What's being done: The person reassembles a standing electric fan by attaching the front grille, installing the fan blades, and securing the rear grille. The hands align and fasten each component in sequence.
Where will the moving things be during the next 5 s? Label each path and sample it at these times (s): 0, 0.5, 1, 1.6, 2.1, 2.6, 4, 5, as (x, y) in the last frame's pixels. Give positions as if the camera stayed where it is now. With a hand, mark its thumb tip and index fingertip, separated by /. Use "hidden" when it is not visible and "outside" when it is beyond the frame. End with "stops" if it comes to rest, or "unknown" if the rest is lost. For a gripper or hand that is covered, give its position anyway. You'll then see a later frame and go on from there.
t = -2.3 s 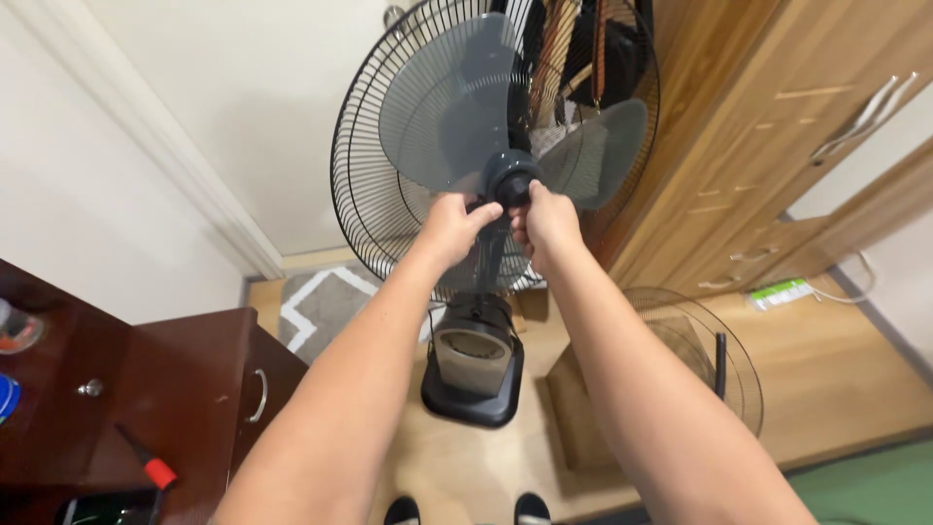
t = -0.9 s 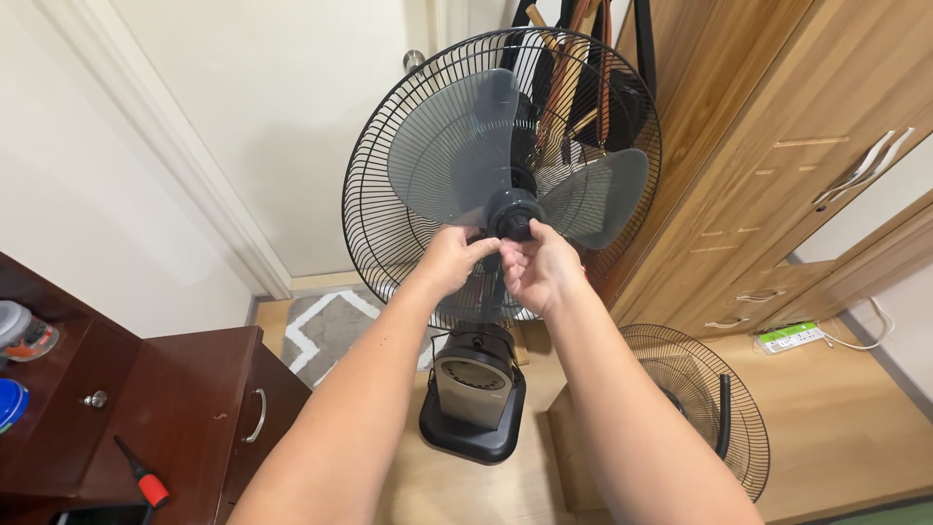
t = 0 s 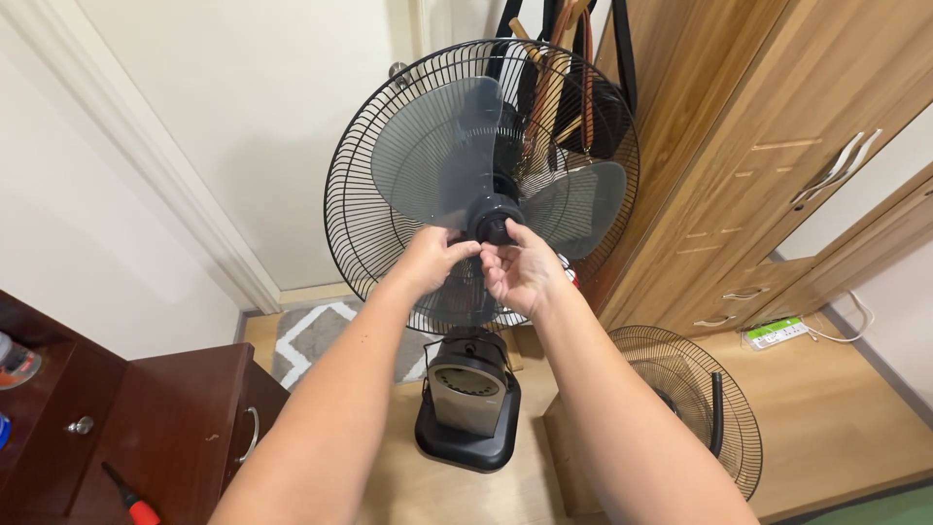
left hand: (477, 247)/(478, 230) (477, 247)/(478, 225) (481, 244)/(478, 242) (481, 227)/(464, 259) (479, 232)/(476, 241) (481, 229)/(472, 242) (481, 232)/(482, 226) (489, 233)/(491, 226)
right hand: (510, 219)/(486, 245) (486, 236)/(513, 244) (509, 219)/(491, 247) (491, 234)/(516, 244) (512, 223)/(493, 242) (497, 225)/(502, 251) (496, 232)/(503, 259) (517, 227)/(497, 254)

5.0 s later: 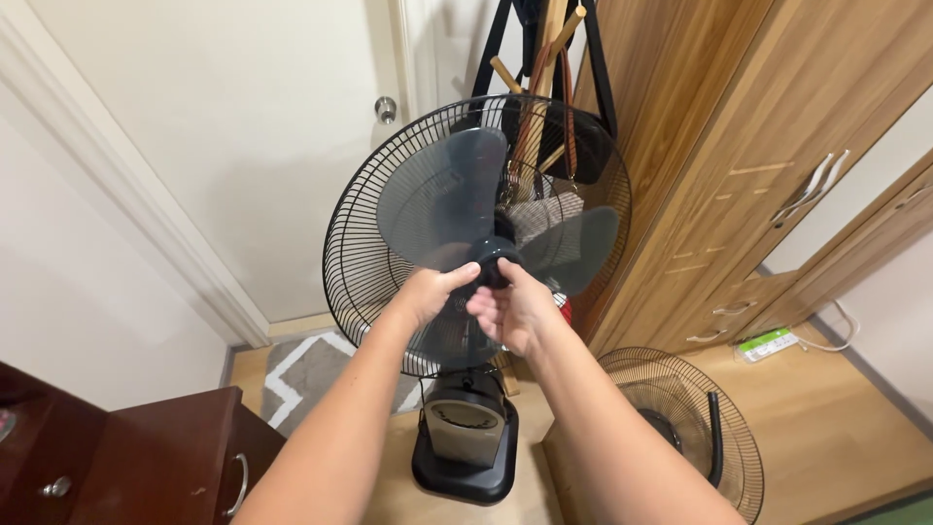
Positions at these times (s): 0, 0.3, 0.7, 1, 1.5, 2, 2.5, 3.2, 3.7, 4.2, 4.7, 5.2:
black fan blade cap: (496, 271) (495, 261) (497, 262) (490, 271) (492, 264) (498, 267) (492, 270) (490, 271) (511, 296) (514, 296) (493, 276) (489, 266)
right hand: (501, 261)/(483, 289) (482, 271)/(507, 280) (489, 262)/(496, 284) (511, 264)/(493, 297) (480, 276)/(505, 278) (505, 256)/(502, 289) (513, 257)/(510, 275) (502, 258)/(498, 275) (523, 290)/(507, 298) (530, 294)/(513, 297) (504, 276)/(503, 284) (484, 275)/(501, 274)

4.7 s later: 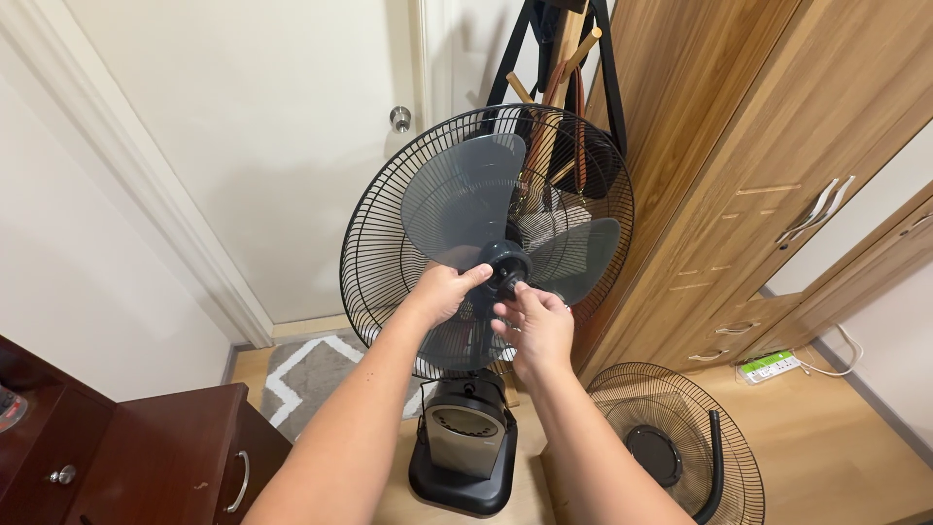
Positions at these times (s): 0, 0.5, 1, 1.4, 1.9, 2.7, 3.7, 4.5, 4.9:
right hand: (523, 284)/(521, 291) (502, 282)/(519, 281) (507, 284)/(515, 278) (496, 298)/(497, 284) (509, 311)/(509, 295) (515, 291)/(520, 275) (507, 302)/(510, 272) (503, 279)/(518, 300) (521, 270)/(504, 290)

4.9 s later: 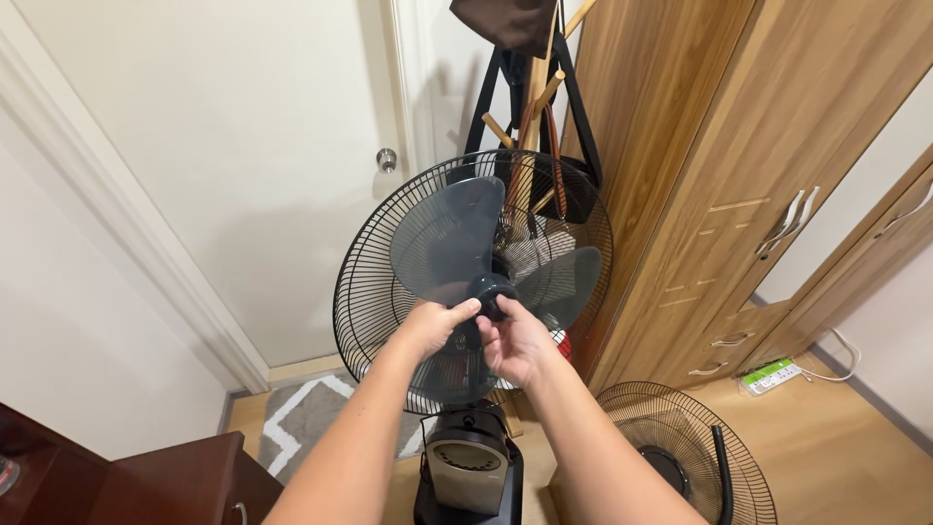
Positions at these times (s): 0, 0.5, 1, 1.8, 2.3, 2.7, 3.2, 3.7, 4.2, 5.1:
black fan blade cap: (494, 305) (494, 306) (496, 297) (494, 298) (493, 301) (495, 292) (518, 306) stops
gray three-blade fan propeller: (491, 295) (492, 295) (493, 286) (485, 292) (489, 289) (486, 283) (456, 297) (407, 338) stops
round wire front grille: (657, 474) (657, 474) (657, 474) (657, 474) (657, 474) (657, 474) (657, 474) (657, 474) (646, 419) (639, 417)
curved black plastic handle: (726, 481) (726, 481) (726, 481) (726, 481) (726, 481) (726, 481) (726, 481) (726, 481) (696, 444) (683, 451)
left hand: (477, 303)/(477, 297) (472, 307)/(472, 303) (477, 299)/(471, 288) (469, 305)/(471, 297) (474, 301)/(466, 295) (474, 299)/(461, 291) (464, 320)/(456, 311) (560, 524)/(554, 508) (591, 453)/(577, 456) (601, 494)/(597, 490)
right hand: (505, 296)/(490, 316) (485, 301)/(483, 332) (497, 289)/(489, 312) (494, 292)/(487, 318) (487, 296)/(495, 326) (482, 305)/(495, 315) (527, 385)/(529, 390) (642, 508)/(649, 509) (652, 480)/(687, 495) (653, 488)/(655, 503)

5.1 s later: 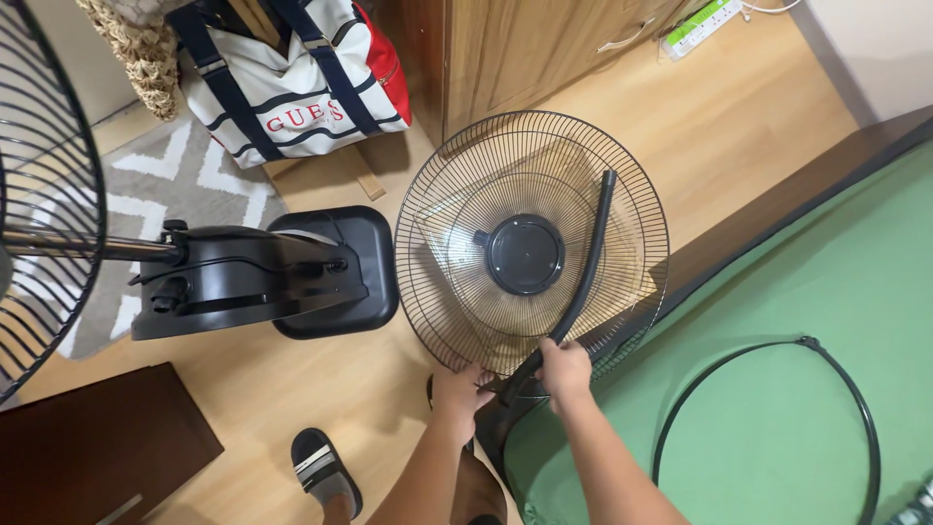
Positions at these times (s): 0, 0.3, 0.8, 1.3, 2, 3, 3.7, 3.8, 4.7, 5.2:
round wire front grille: (525, 254) (531, 255) (488, 291) (437, 350) (417, 399) hidden hidden (699, 363) (621, 235) hidden
curved black plastic handle: (585, 289) (583, 292) (628, 216) (603, 244) (612, 269) stops
black grille rim ring: (767, 452) (767, 452) (767, 452) (767, 452) (767, 452) (767, 452) (767, 452) (767, 452) (767, 452) (883, 420)
left hand: (476, 364)/(473, 357) (462, 354)/(459, 341) (402, 386)/(412, 374) (318, 456)/(330, 434) (286, 461)/(300, 442) outside (416, 378)/(393, 321) (444, 350)/(420, 300) (461, 287)/(434, 262) (478, 333)/(458, 293)
right hand: (544, 339)/(548, 353) (543, 342)/(544, 353) (600, 294)/(607, 308) (595, 292)/(615, 295) (638, 374)/(615, 326) (665, 169)/(617, 149) (712, 326)/(707, 303) (703, 343)/(695, 332) (728, 377)/(771, 392) (839, 382)/(837, 379)

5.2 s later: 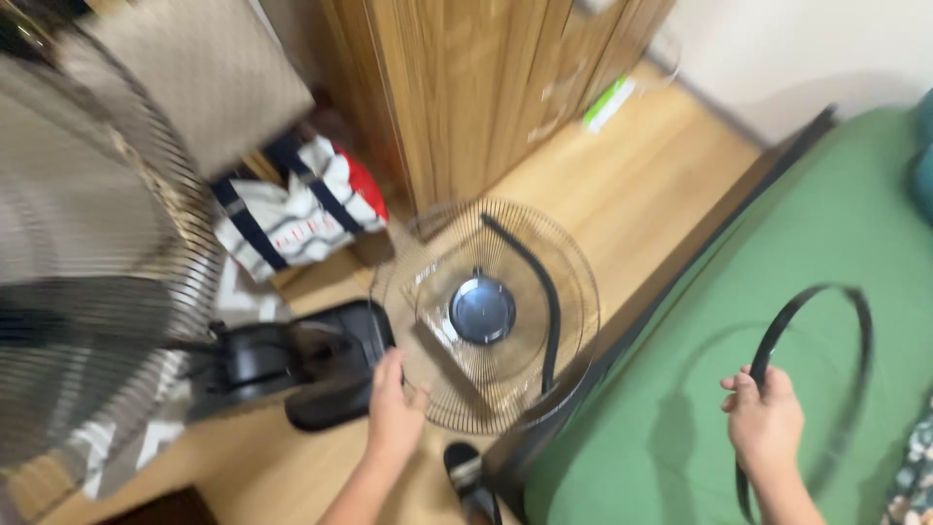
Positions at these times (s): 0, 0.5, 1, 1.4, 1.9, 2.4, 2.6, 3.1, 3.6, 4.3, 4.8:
black grille rim ring: (805, 408) outside outside outside hidden hidden hidden hidden outside outside hidden
left hand: (424, 384)/(401, 349) outside outside outside outside outside/(242, 351) unknown
right hand: (746, 379)/(746, 377) (650, 431)/(631, 402) (757, 343)/(569, 218) unknown

